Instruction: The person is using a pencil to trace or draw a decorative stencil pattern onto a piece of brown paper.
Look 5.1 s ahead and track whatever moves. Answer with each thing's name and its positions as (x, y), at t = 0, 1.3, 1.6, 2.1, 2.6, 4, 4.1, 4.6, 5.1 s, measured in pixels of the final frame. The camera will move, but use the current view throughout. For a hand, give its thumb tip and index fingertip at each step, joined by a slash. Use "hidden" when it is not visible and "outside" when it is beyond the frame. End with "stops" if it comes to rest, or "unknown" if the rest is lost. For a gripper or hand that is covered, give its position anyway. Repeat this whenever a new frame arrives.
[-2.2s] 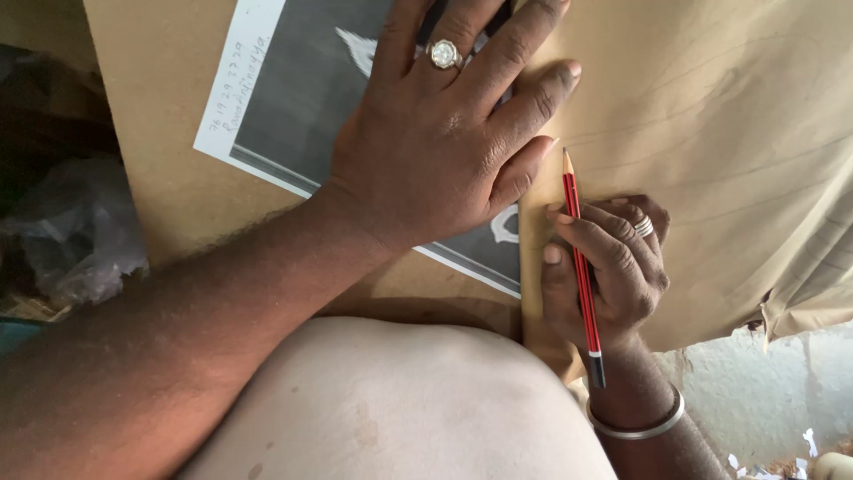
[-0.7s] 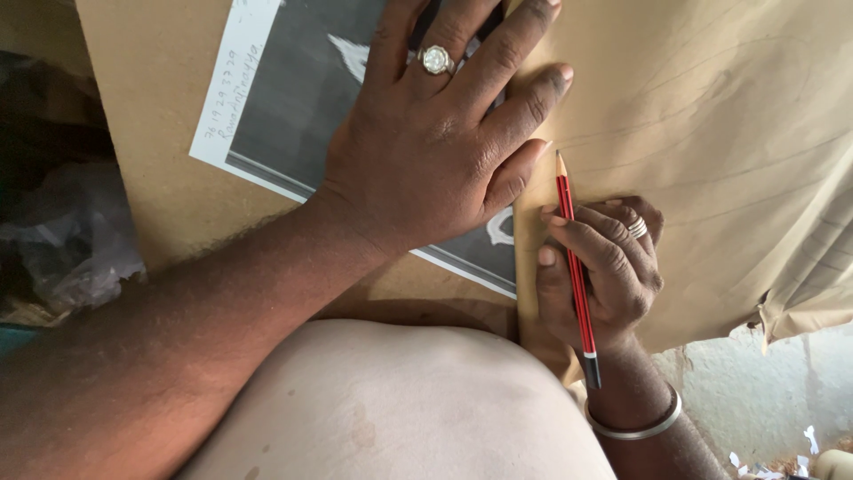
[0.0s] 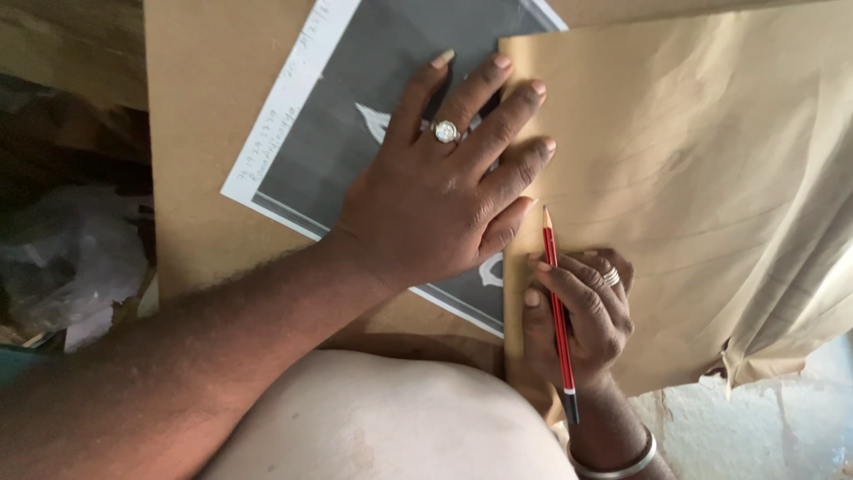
red and black pencil: (560, 315) (584, 374) (593, 364) (573, 359) (577, 336) hidden hidden (549, 343) (516, 356)
small whitish eraser: hidden hidden hidden hidden hidden hidden hidden (498, 310) (493, 344)
left hand: (532, 204)/(531, 147) (507, 223)/(522, 164) (484, 232)/(506, 174) (96, 174)/(90, 129) outside outside outside (489, 323)/(484, 277) (509, 325)/(487, 288)
right hand: (531, 281)/(541, 265) (559, 363)/(581, 336) (563, 351)/(595, 327) (545, 339)/(579, 318) (548, 322)/(583, 306) unknown

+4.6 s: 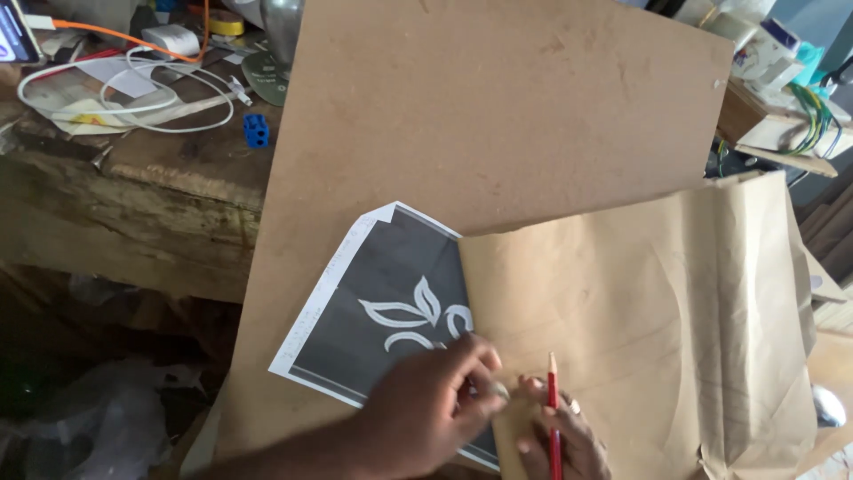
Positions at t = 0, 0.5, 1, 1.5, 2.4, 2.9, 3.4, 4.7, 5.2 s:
red and black pencil: (553, 420) (530, 436) (513, 434) (368, 338) (375, 319) (370, 320) (369, 321) (368, 321) (395, 339)
small whitish eraser: (500, 391) (510, 428) (501, 434) (505, 399) (511, 338) (526, 334) (545, 327) (559, 324) hidden
left hand: (495, 401)/(486, 368) (513, 404)/(494, 378) (505, 368)/(509, 388) (484, 347)/(481, 307) (477, 340)/(478, 300) (473, 337)/(474, 300) (470, 339)/(473, 300) (469, 342)/(472, 302) (518, 392)/(507, 346)
right hand: (527, 432)/(550, 401) (498, 432)/(521, 417) (489, 442)/(516, 428) (504, 418)/(517, 410) (511, 347)/(517, 331) (524, 347)/(533, 336) (543, 340)/(552, 330) (567, 332)/(572, 324) (529, 396)/(533, 377)

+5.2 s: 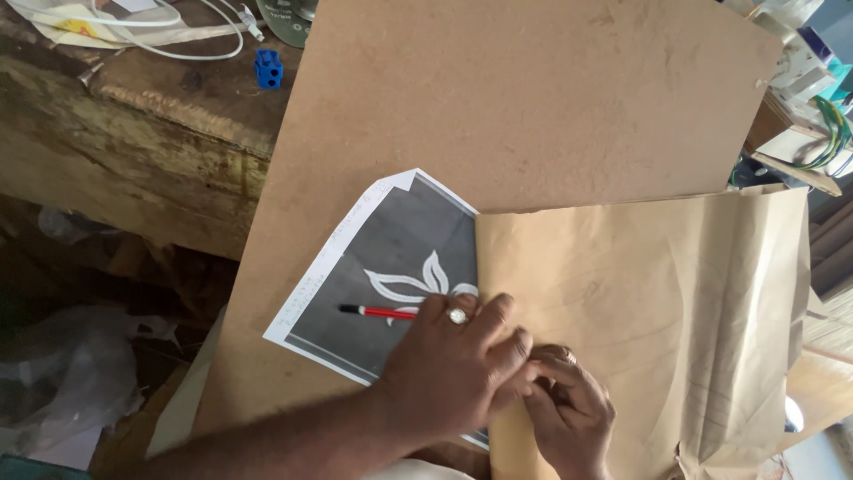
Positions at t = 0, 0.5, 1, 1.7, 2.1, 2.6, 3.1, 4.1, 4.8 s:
red and black pencil: (404, 315) (459, 363) (568, 403) (534, 413) (534, 412) (534, 413) (543, 411) (541, 391) (545, 398)
black and white floral pattern printout: (411, 299) (411, 299) (411, 299) (411, 299) (411, 299) (411, 299) (411, 299) (427, 318) (429, 319)
left hand: (527, 381)/(520, 333) (586, 452)/(567, 423) outside (219, 78)/(200, 64) outside outside (73, 61)/outside (330, 328)/(320, 280) (328, 329)/(318, 281)
right hand: (526, 382)/(533, 365) (533, 391)/(536, 371) (513, 410)/(509, 396) (496, 418)/(496, 407) (497, 418)/(497, 405) (497, 419)/(499, 404) (504, 416)/(501, 402) (517, 406)/(508, 387) (517, 416)/(517, 398)

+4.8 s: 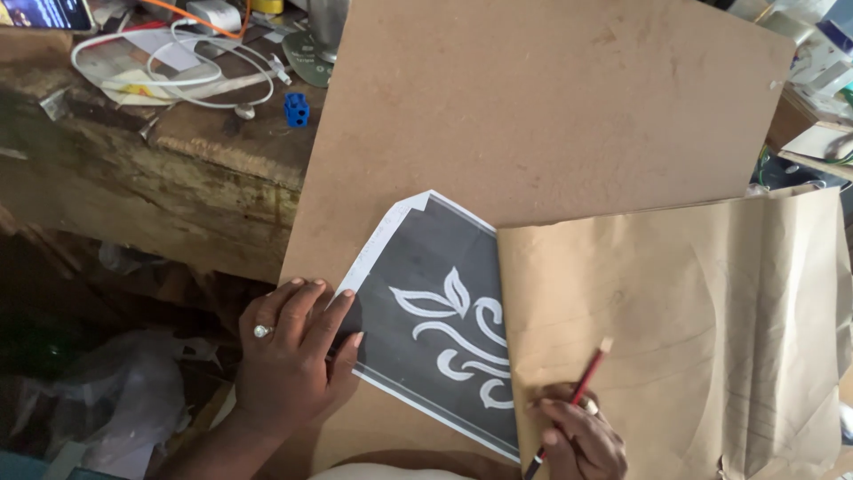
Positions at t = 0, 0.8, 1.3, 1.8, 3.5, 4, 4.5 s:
red and black pencil: (570, 404) (620, 405) (618, 406) (511, 425) (605, 398) (597, 347) (596, 339)
folded brown paper sheet: (677, 344) (717, 372) (709, 375) (563, 322) (579, 230) (565, 205) (553, 203)
black and white floral pattern printout: (449, 327) (460, 322) (462, 312) (402, 248) hidden (407, 377) (412, 377)
right hand: (543, 423)/(542, 404) (546, 415)/(598, 388) (584, 422)/(594, 390) outside/(498, 454) (576, 412)/(584, 380) (572, 370)/(576, 330) (562, 356)/(575, 323)

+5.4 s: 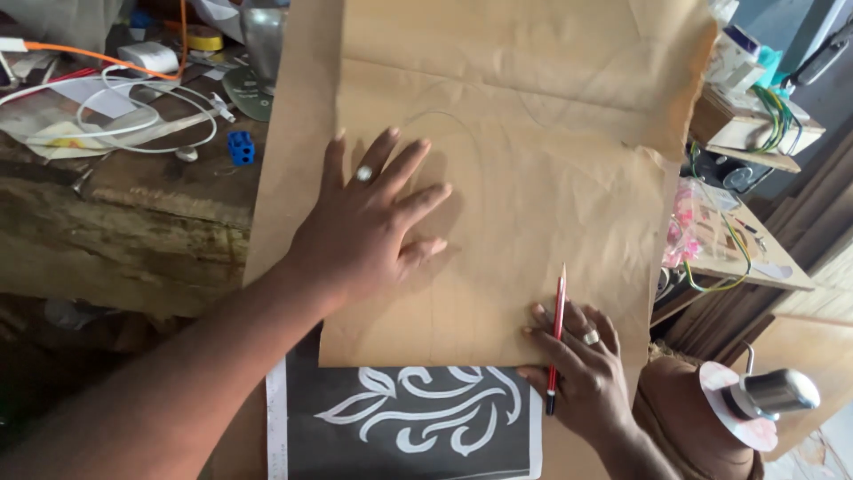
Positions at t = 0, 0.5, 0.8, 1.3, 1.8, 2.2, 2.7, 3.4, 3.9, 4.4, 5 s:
red and black pencil: (556, 339) (543, 332) (581, 324) (623, 282) (624, 251) (611, 238) (609, 246) (608, 252) (611, 269) (615, 289) (619, 322)
folded brown paper sheet: (507, 180) (492, 161) (477, 157) stops
left hand: (434, 245)/(434, 186) (436, 198)/(436, 137) (432, 192)/(432, 131) (431, 190)/(429, 131) (430, 190)/(427, 131) (428, 189)/(424, 130) (428, 186)/(423, 128) (427, 183)/(422, 126) stops
right hand: (516, 370)/(533, 330) (507, 358)/(520, 324) (566, 340)/(563, 308) (621, 280)/(611, 272) (621, 253)/(615, 236) (603, 236)/(597, 223) (597, 245)/(596, 233) (600, 255)/(591, 242) (601, 274)/(594, 263) (607, 295)/(598, 286) (612, 328)/(600, 320)

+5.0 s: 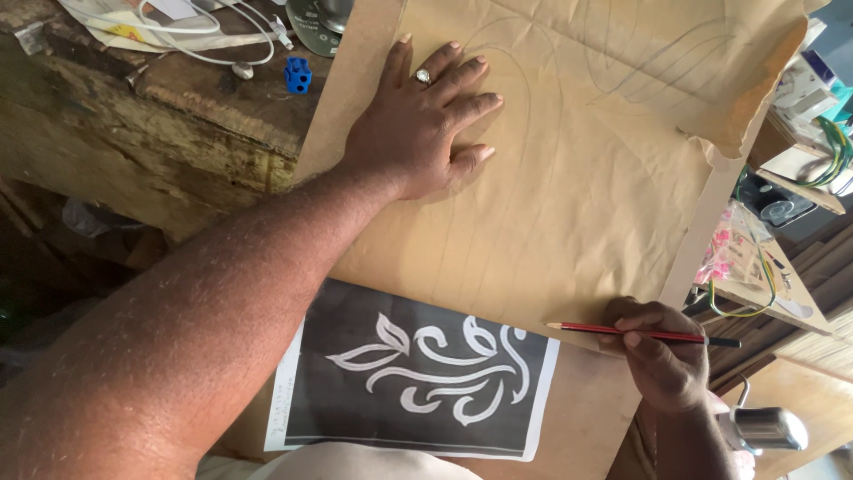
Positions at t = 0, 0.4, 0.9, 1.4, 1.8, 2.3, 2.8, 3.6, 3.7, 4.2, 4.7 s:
red and black pencil: (642, 335) (640, 343) (640, 342) (646, 342) (644, 343) (645, 343) (641, 336) (645, 328) (647, 333) (646, 330) (648, 310)
right hand: (635, 340)/(622, 330) (630, 348)/(619, 341) (631, 347)/(620, 336) (637, 347)/(625, 340) (633, 347)/(622, 341) (635, 345)/(624, 339) (631, 339)/(622, 329) (632, 329)/(624, 319) (633, 332)/(625, 324) (634, 331)/(625, 323) (634, 307)/(627, 299)

